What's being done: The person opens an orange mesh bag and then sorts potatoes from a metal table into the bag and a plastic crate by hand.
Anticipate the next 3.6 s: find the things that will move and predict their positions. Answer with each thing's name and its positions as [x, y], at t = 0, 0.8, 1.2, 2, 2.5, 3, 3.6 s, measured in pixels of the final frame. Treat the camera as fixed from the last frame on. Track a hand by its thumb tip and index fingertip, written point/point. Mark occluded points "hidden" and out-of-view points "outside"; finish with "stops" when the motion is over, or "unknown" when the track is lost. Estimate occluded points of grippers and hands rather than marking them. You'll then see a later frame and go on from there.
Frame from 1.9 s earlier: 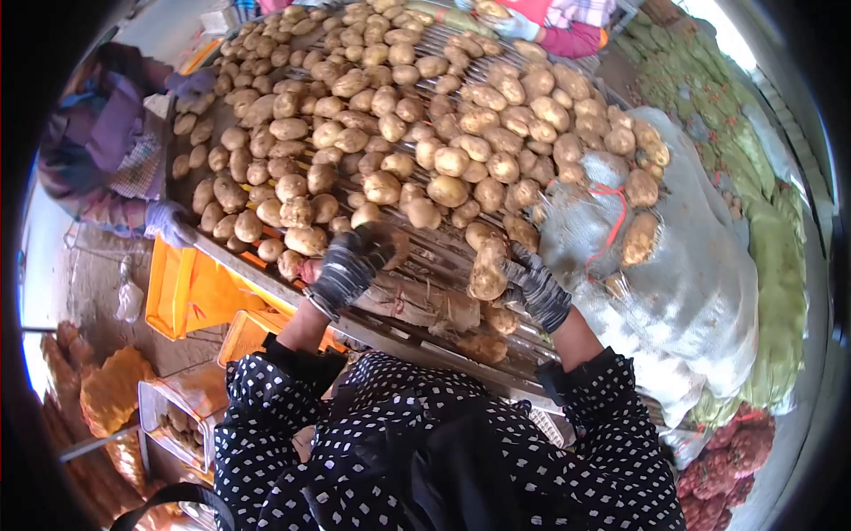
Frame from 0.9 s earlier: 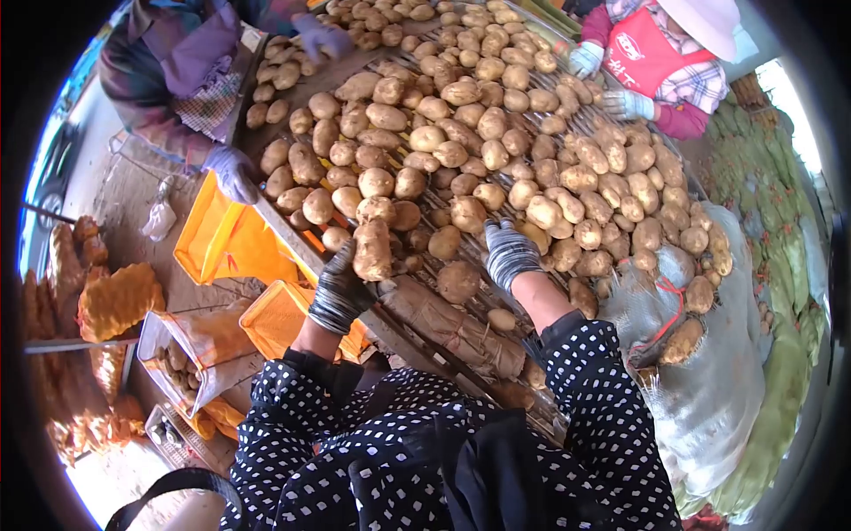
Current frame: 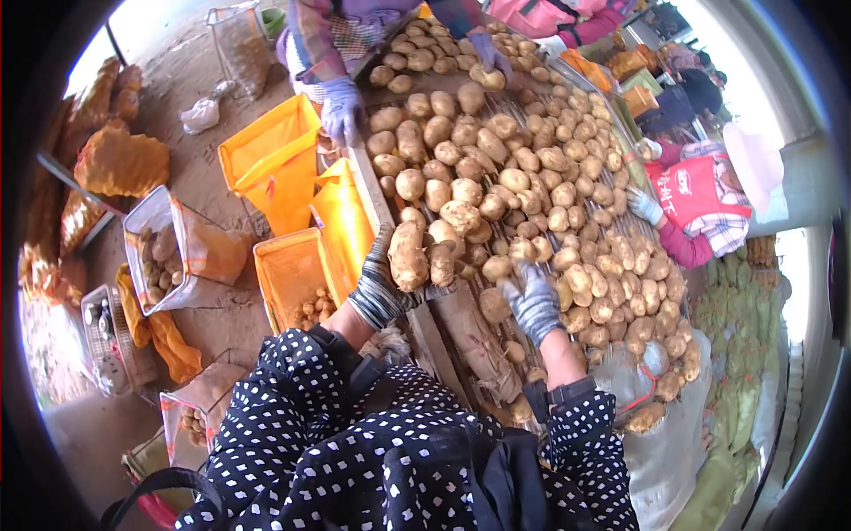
large knobby potato: [408, 256] [253, 140] hidden hidden hidden hidden hidden
left hand: [383, 220]/[432, 228] [277, 154]/[279, 158] [274, 232]/[276, 231] [227, 305]/[225, 294] [214, 227]/[216, 220] [235, 204]/[240, 197] [281, 143]/[283, 145]
right hand: [501, 287]/[515, 261] [483, 320]/[509, 288] [480, 317]/[508, 285] [439, 255]/[461, 220] [359, 182]/[377, 140] [363, 181]/[377, 143] [359, 179]/[369, 140]

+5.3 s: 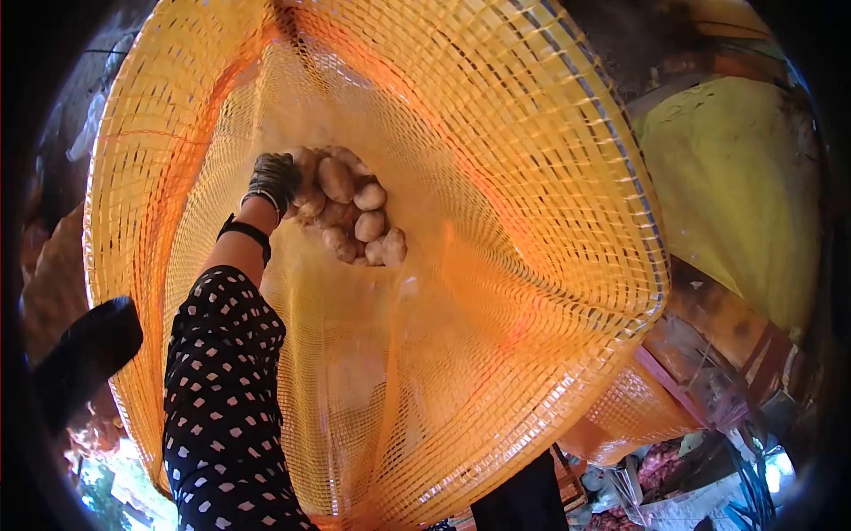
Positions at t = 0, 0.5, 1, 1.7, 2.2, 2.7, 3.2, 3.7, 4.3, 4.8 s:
large knobby potato: [300, 170] [299, 165] [272, 224] [230, 406] [220, 394] hidden hidden hidden hidden hidden
left hand: [286, 201]/[283, 174] [288, 199]/[278, 167] [364, 200]/[366, 171] [202, 382]/[223, 363] [241, 420]/[226, 403] outside [668, 490]/[690, 483] [726, 449]/[755, 433] [781, 406]/[804, 387] [780, 471]/[787, 446]

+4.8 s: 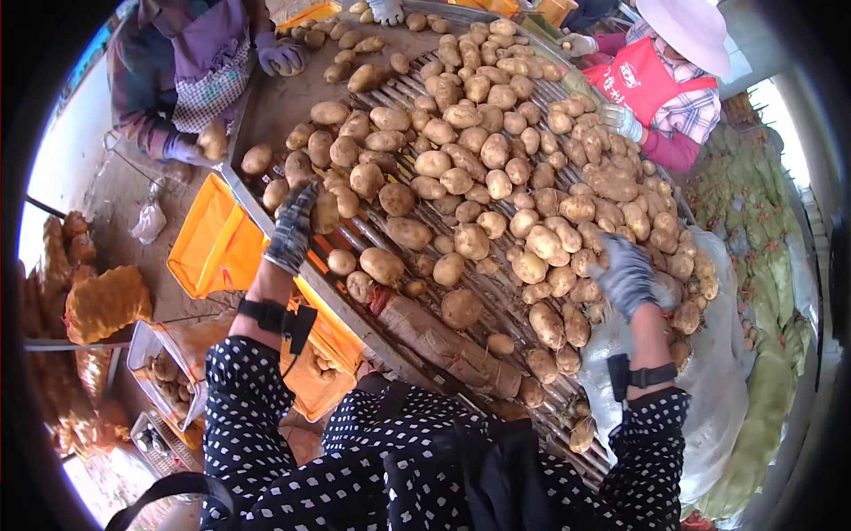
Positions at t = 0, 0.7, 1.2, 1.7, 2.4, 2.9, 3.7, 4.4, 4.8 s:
large pale oval potato: [323, 210] [356, 273] [403, 269] [382, 264] stops
small round potato: hidden hidden hidden [445, 268] [445, 268] [401, 281] [187, 381] hidden hidden
round tan potato: hidden hidden hidden [464, 246] [464, 246] [438, 254] hidden hidden hidden
left hand: [311, 184]/[318, 176] [318, 233]/[356, 231] [410, 248]/[416, 244] [356, 276]/[356, 260] [357, 279]/[354, 259] [383, 264]/[402, 243] [173, 381]/[176, 380] [365, 277]/[360, 249] [367, 275]/[360, 250]
right hand: [590, 266]/[601, 234] [427, 280]/[415, 258] [425, 278]/[422, 248] [442, 185]/[432, 170] [443, 219]/[435, 209] [418, 283]/[422, 220] [438, 315]/[440, 282] [583, 256]/[601, 240] [513, 252]/[526, 240]

